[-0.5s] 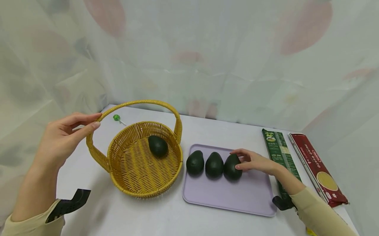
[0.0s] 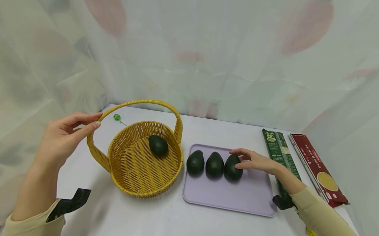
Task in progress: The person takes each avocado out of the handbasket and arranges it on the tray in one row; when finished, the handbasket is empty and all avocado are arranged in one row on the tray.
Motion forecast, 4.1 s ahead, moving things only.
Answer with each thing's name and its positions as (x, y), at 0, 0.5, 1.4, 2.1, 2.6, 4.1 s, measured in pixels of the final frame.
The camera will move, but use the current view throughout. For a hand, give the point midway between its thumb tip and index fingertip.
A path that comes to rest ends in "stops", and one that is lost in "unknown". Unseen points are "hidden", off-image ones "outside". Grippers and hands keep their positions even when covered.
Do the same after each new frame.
right hand: (230, 160) (231, 151) (212, 143) (177, 145) (153, 143) unknown

